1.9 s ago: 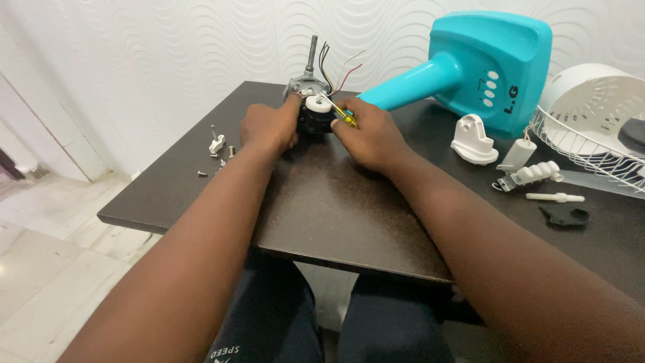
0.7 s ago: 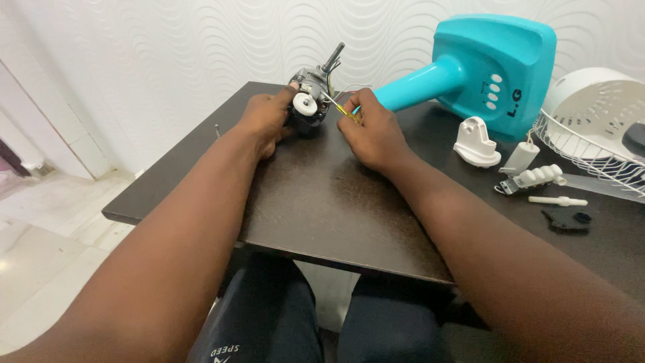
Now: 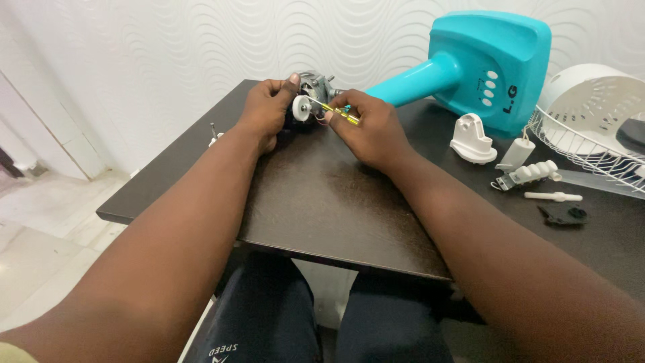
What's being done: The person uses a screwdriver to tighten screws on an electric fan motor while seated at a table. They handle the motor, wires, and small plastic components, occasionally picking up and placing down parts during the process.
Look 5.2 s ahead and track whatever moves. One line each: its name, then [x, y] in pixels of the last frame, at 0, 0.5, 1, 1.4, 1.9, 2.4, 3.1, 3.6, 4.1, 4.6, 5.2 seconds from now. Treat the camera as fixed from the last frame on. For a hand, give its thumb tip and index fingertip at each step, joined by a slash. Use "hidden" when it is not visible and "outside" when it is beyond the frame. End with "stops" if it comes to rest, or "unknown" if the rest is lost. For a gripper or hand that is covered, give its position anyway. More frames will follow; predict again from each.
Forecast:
right hand: [328, 117]/[332, 108] [331, 125]/[335, 117] [331, 126]/[335, 118] [330, 127]/[335, 119] [331, 129]/[335, 117] [337, 119]/[344, 114] [328, 129]/[341, 119] [327, 123]/[340, 127] [332, 120]/[344, 125] [333, 112]/[349, 131] [328, 130]/[343, 121]

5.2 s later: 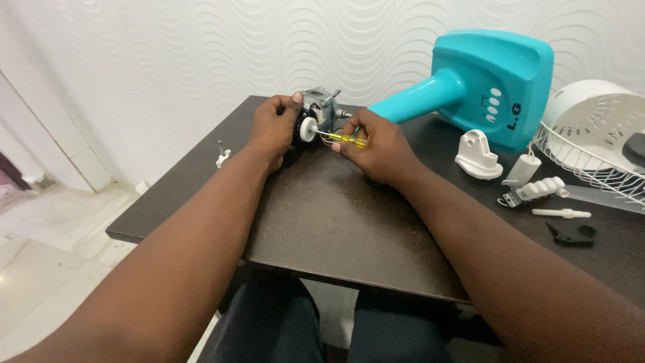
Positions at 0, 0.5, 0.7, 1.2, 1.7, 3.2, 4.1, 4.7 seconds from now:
yellow-handled screwdriver: [342, 138] [342, 137] [343, 136] [341, 136] [329, 135] [343, 135] [325, 137] [329, 123]
right hand: [332, 146]/[347, 137] [333, 146]/[345, 136] [335, 138]/[341, 139] [331, 146]/[341, 137] [332, 137]/[339, 144] [327, 141]/[336, 136] [327, 141]/[333, 150] [334, 128]/[346, 141]

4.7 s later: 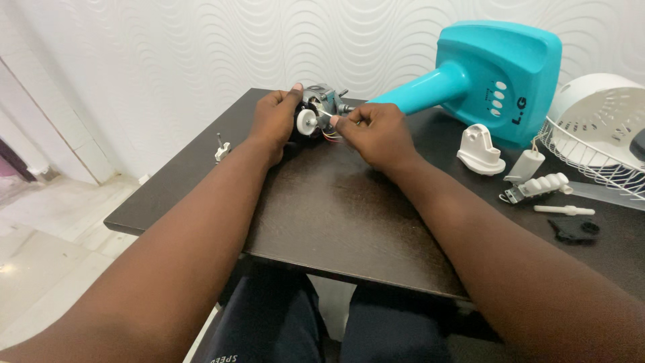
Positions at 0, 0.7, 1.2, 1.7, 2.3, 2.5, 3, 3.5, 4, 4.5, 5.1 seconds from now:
metal fan motor with black gearbox: [317, 109] [318, 110] [312, 108] [313, 109] [314, 109] [312, 109] [307, 107] [294, 100] [297, 101] [295, 97] [302, 101]
yellow-handled screwdriver: [331, 116] [351, 108] [355, 106] [371, 110] [374, 111] [373, 111] [372, 108] [372, 110] [370, 111] [363, 114] [358, 117]
left hand: [300, 85]/[304, 104] [308, 87]/[305, 104] [292, 84]/[300, 101] [291, 84]/[301, 102] [293, 82]/[299, 105] [291, 82]/[299, 104] [283, 83]/[298, 100] [263, 84]/[279, 96] [276, 84]/[287, 95] [280, 84]/[289, 96] [294, 88]/[295, 99]
right hand: [335, 122]/[347, 134] [353, 113]/[365, 124] [354, 109]/[367, 121] [361, 108]/[375, 111] [364, 113]/[375, 115] [362, 112]/[371, 115] [362, 107]/[370, 112] [361, 110]/[368, 114] [359, 111]/[367, 116] [353, 116]/[361, 119] [349, 121]/[357, 122]

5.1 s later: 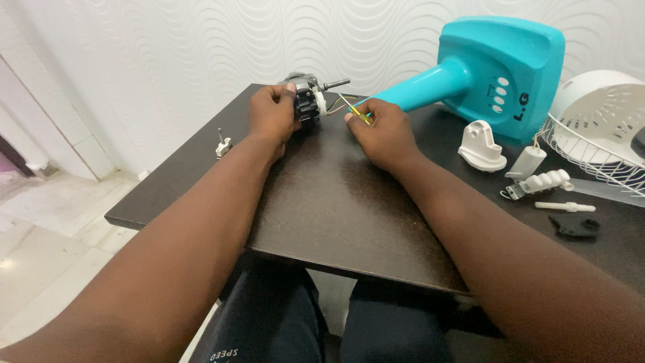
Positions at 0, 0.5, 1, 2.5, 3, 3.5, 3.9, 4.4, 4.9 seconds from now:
left hand: [293, 83]/[294, 94] [302, 94]/[298, 95] [298, 97]/[281, 83] [307, 95]/[279, 91] [311, 95]/[282, 88] [320, 100]/[293, 84] [317, 100]/[291, 87] stops
right hand: [348, 117]/[356, 118] [347, 118]/[355, 118] [339, 123]/[347, 117] [341, 128]/[349, 115] stops

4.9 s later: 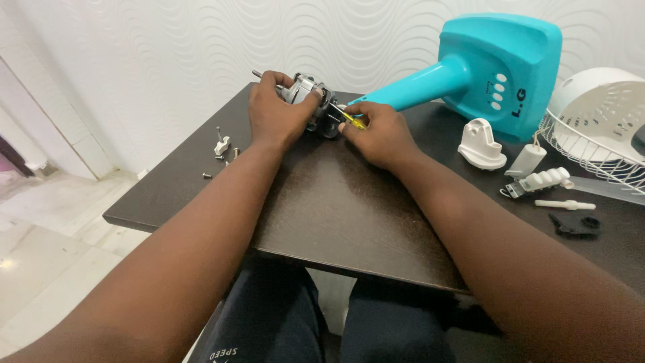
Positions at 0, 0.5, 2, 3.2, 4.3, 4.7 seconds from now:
yellow-handled screwdriver: [350, 118] [349, 118] [385, 159] [383, 168] stops
left hand: [317, 95]/[288, 87] [316, 95]/[283, 92] [311, 88]/[266, 91] [355, 128]/[350, 118] [385, 152]/[369, 150] [385, 146]/[367, 150]
right hand: [341, 128]/[348, 110] [341, 129]/[345, 107] [362, 132]/[372, 130] [379, 143]/[390, 147] [392, 151]/[390, 151] [408, 177]/[411, 171]

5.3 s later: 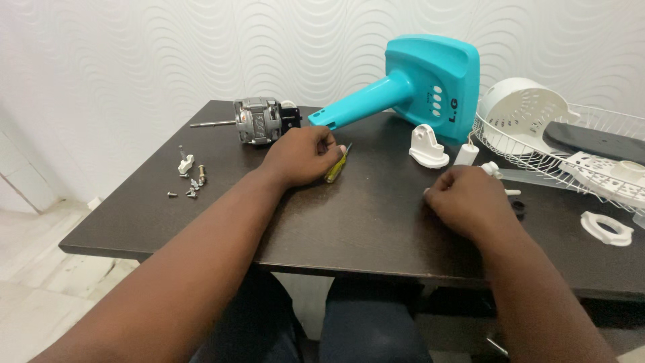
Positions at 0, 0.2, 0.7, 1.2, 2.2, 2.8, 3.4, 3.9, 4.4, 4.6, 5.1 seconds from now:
white plastic pin: [511, 192] hidden hidden hidden hidden hidden [318, 123] [316, 118] [320, 119] [309, 124] [312, 123]
left hand: [343, 152]/[329, 156] [342, 151]/[327, 157] [342, 149]/[328, 155] [343, 146]/[331, 146] [338, 158]/[335, 153] [335, 154]/[323, 155] [308, 124]/[304, 125] [312, 130]/[305, 118] [305, 115]/[294, 109] [271, 103]/[251, 84] [275, 114]/[235, 94]
right hand: [429, 197]/[438, 197] [455, 195]/[468, 198] [455, 192]/[461, 211] [466, 196]/[480, 188] [374, 188]/[373, 186] [342, 153]/[348, 153] [327, 112]/[330, 113] [323, 122]/[323, 104] [318, 122]/[325, 114] [319, 123]/[321, 117] [304, 131]/[321, 114]

